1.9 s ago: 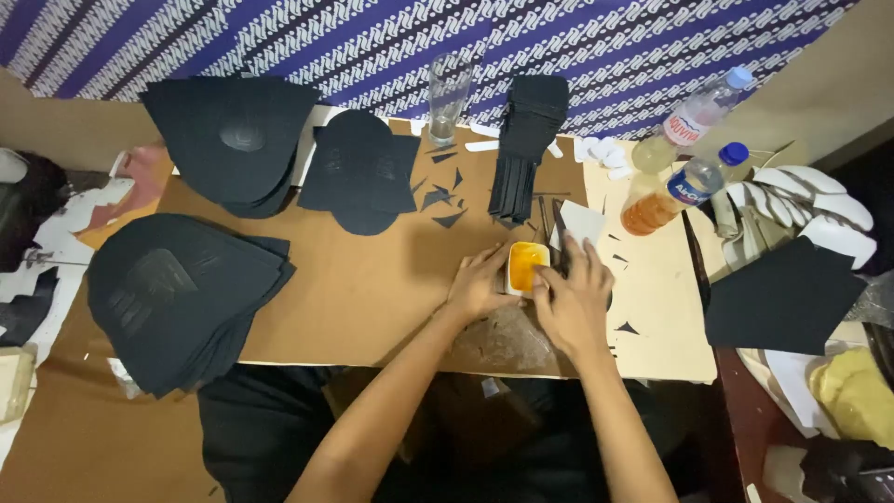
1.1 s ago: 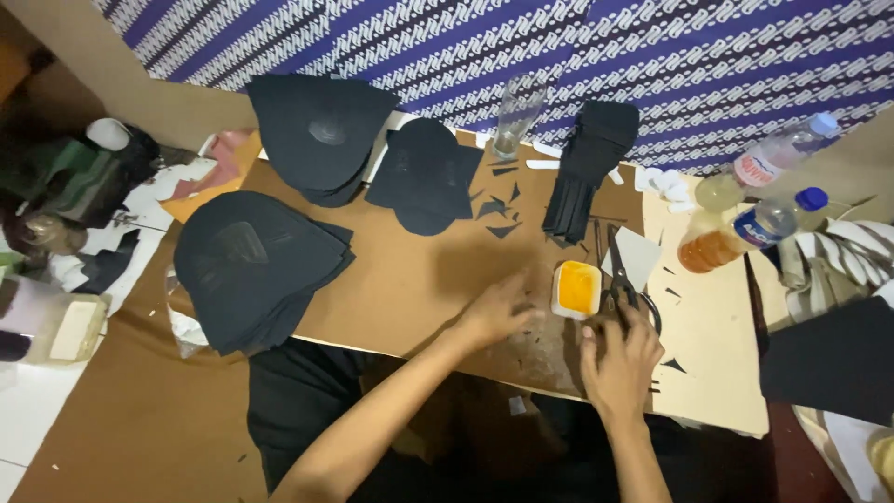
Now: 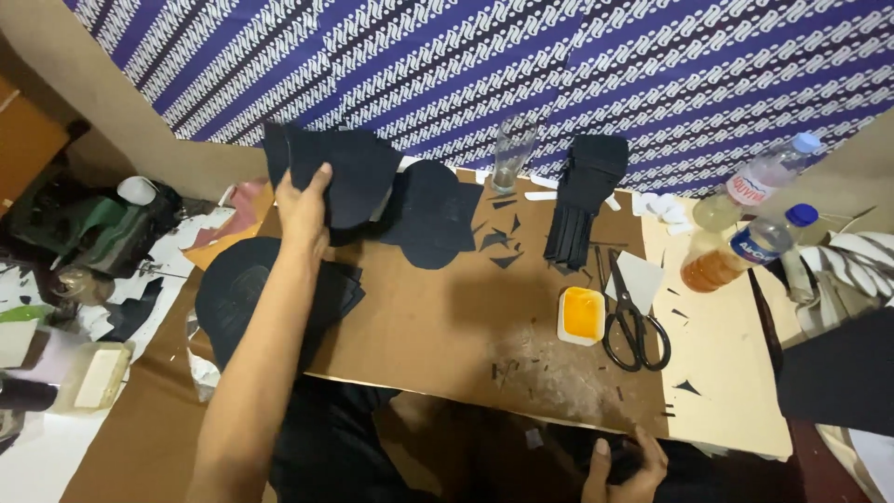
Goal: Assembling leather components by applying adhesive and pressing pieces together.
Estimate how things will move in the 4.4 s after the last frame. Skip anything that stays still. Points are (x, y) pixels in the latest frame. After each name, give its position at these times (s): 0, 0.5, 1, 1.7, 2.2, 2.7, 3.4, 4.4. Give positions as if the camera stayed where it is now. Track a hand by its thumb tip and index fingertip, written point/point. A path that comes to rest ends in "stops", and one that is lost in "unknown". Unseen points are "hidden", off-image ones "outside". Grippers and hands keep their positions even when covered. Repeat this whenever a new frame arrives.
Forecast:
black rounded leather piece with glossy patch: (342, 175) (526, 374) (473, 389) (537, 385) (519, 370) (507, 422) (506, 385) (503, 402)
black rounded leather piece with glossy patch: (279, 151) (439, 317) (391, 337) (331, 164) (336, 183) stops
left hand: (322, 171)/(318, 163) (459, 413)/(474, 370) (427, 382)/(427, 353) (321, 174)/(280, 173) (455, 397)/(473, 364) (434, 390)/(462, 384) (434, 396)/(489, 396) (468, 435)/(483, 400)
right hand: (601, 448)/(640, 435) (567, 406)/(657, 351) (513, 394)/(594, 344) (585, 406)/(685, 386) (564, 397)/(680, 384) (576, 419)/(657, 372) (570, 451)/(684, 422) (527, 447)/(635, 379)

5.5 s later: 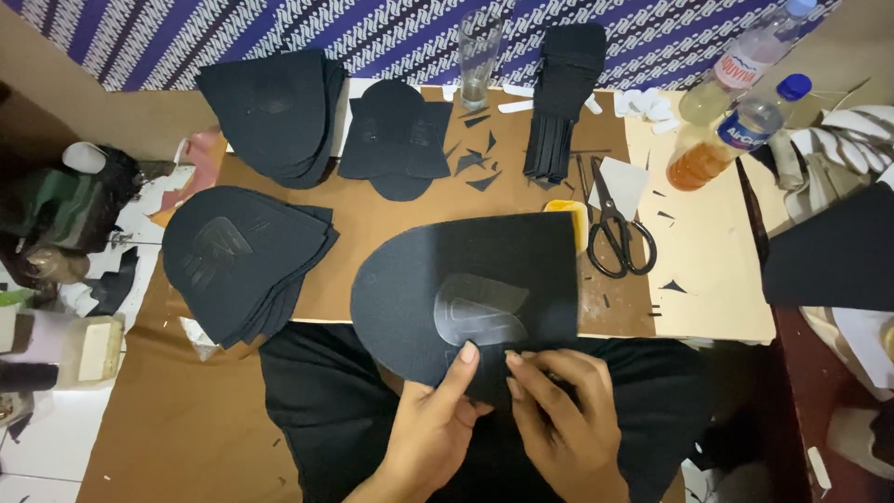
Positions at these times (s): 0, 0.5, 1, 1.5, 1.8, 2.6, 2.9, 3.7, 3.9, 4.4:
black rounded leather piece with glossy patch: (475, 300) (474, 304) (474, 308) (477, 307) (473, 306) (472, 308) (471, 306) (472, 313) (468, 313) (432, 295)
left hand: (465, 357)/(481, 334) (472, 373)/(473, 330) (469, 380)/(467, 333) (467, 374)/(463, 323) (470, 375)/(471, 333) (462, 372)/(474, 341) (457, 371)/(468, 338) (462, 379)/(472, 340) (460, 377)/(470, 341) (434, 353)/(438, 307)
right hand: (512, 386)/(511, 359) (512, 391)/(512, 359) (513, 397)/(504, 363) (514, 407)/(504, 373) (531, 411)/(529, 377) (507, 418)/(500, 375) (509, 427)/(499, 387) (516, 427)/(504, 384) (515, 432)/(500, 402) (661, 375)/(716, 332)

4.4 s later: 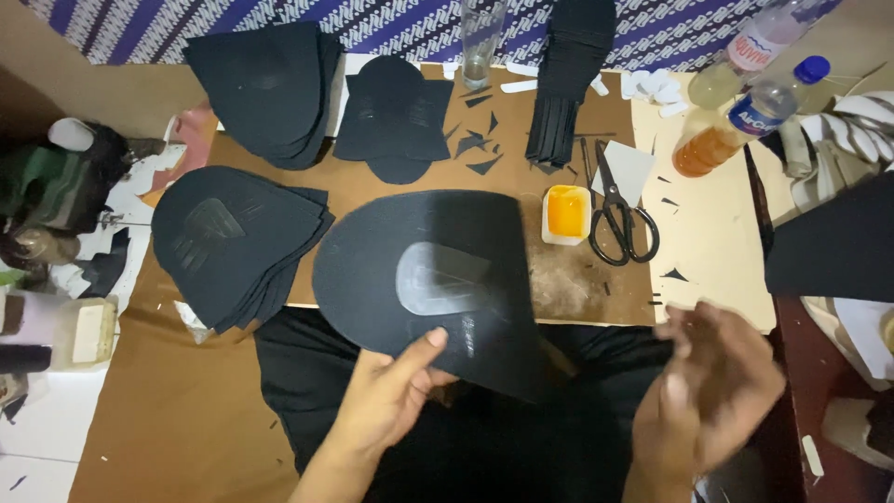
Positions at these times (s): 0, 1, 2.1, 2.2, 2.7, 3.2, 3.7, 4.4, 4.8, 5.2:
black rounded leather piece with glossy patch: (433, 282) (410, 270) (444, 284) (445, 286) (466, 290) (469, 293) (472, 301) (473, 304) (459, 300) (399, 262)
left hand: (436, 342)/(439, 295) (376, 315)/(401, 281) (430, 344)/(454, 326) (432, 347)/(460, 328) (435, 351)/(460, 329) (437, 353)/(461, 332) (439, 356)/(465, 336) (440, 362)/(466, 343) (439, 358)/(469, 334) (395, 322)/(413, 299)
right hand: (670, 367)/(731, 324) (582, 230)/(579, 221) (512, 364)/(477, 337) (508, 365)/(480, 340) (514, 377)/(482, 347) (516, 402)/(481, 376) (522, 395)/(494, 371) (517, 419)/(489, 389) (552, 439)/(554, 441) (616, 268)/(637, 229)

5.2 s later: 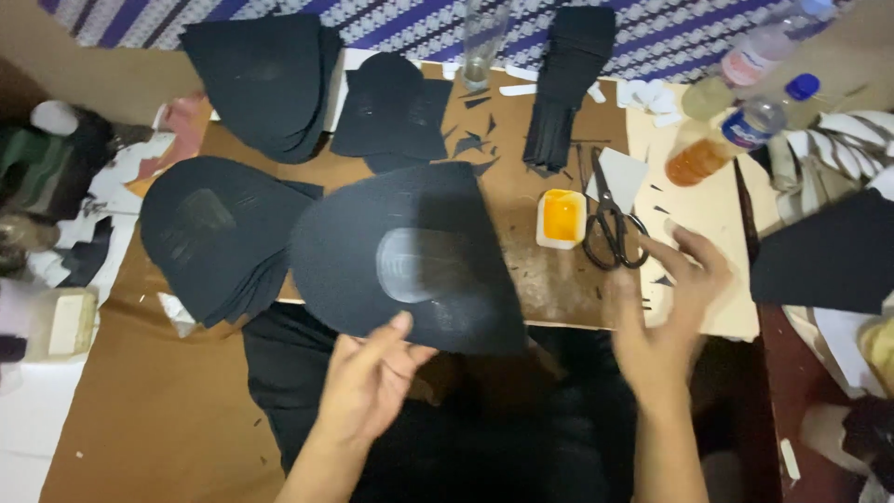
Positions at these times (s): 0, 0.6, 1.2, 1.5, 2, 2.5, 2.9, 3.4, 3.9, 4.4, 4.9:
black rounded leather piece with glossy patch: (405, 263) (409, 254) (415, 264) (429, 272) (447, 286) (455, 297) (456, 296) (453, 296) (443, 293) stops
left hand: (398, 323)/(416, 301) (379, 306)/(402, 270) (391, 313)/(412, 276) (408, 326)/(423, 281) (434, 352)/(456, 315) (442, 360)/(469, 327) (441, 359)/(465, 327) (442, 360)/(467, 327) (442, 361)/(460, 311) (444, 364)/(464, 325) (441, 366)/(462, 325)
right hand: (620, 278)/(642, 241) (565, 237)/(569, 233) (578, 257)/(585, 253) (579, 263)/(593, 253) (501, 383)/(483, 355) (504, 384)/(484, 354) (503, 394)/(482, 366) (505, 419)/(498, 361) (484, 414)/(486, 362) (486, 417)/(482, 362) (488, 428)/(483, 369)

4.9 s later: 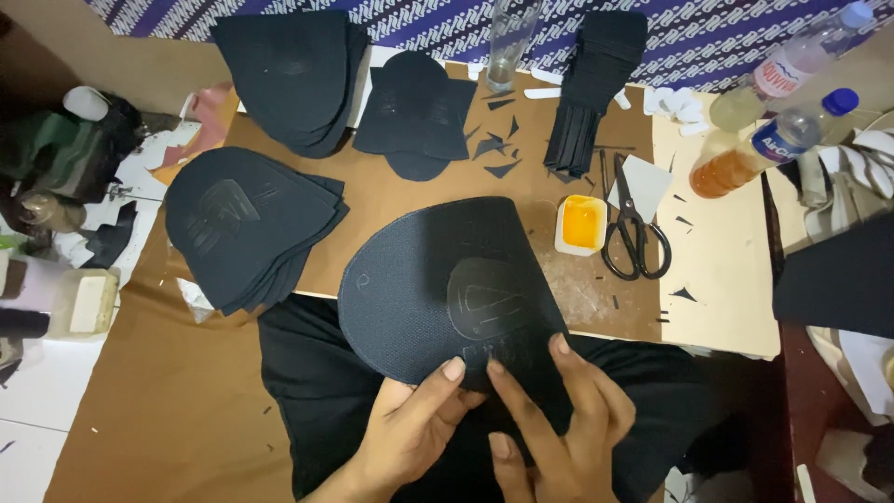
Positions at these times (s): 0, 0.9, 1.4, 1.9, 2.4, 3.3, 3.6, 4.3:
black rounded leather piece with glossy patch: (453, 295) (450, 298) (443, 282) (443, 283) (438, 277) (429, 260) (428, 261) (454, 283)
left hand: (451, 368)/(473, 326) (450, 373)/(467, 331) (435, 347)/(447, 294) (444, 353)/(453, 300) (436, 339)/(445, 281) (413, 308)/(436, 311) (415, 316)/(430, 286) (452, 355)/(470, 324)
right hand: (497, 432)/(493, 372) (499, 430)/(497, 388) (649, 360)/(668, 318) (496, 407)/(481, 347) (660, 383)/(631, 373) (593, 242)/(593, 238) (595, 258)/(604, 246) (503, 376)/(484, 346)

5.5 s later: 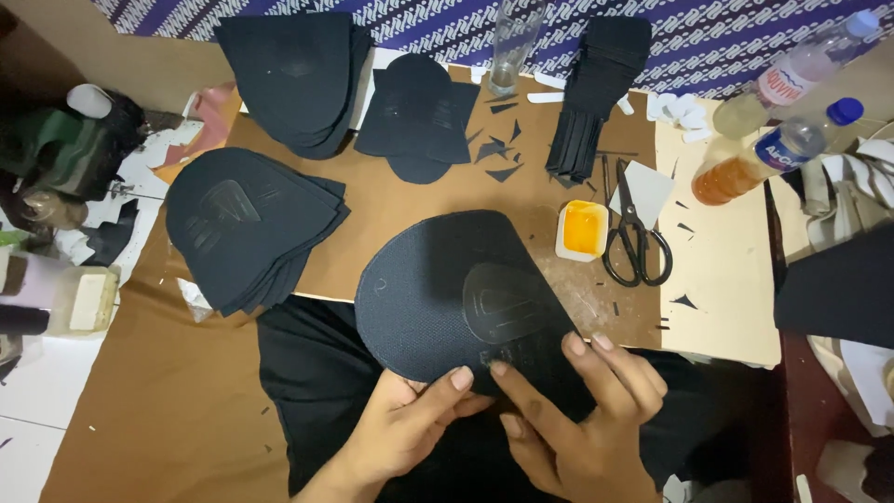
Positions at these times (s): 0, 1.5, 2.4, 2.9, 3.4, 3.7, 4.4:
black rounded leather piece with glossy patch: (469, 302) (441, 349) (448, 253) (474, 260) (467, 240) (474, 243) (475, 244)
right hand: (505, 415)/(499, 367) (528, 388)/(610, 328) (605, 243)/(609, 214) (596, 249)/(594, 249) (597, 264)/(601, 255) (594, 267)/(612, 262) (504, 294)/(484, 274)

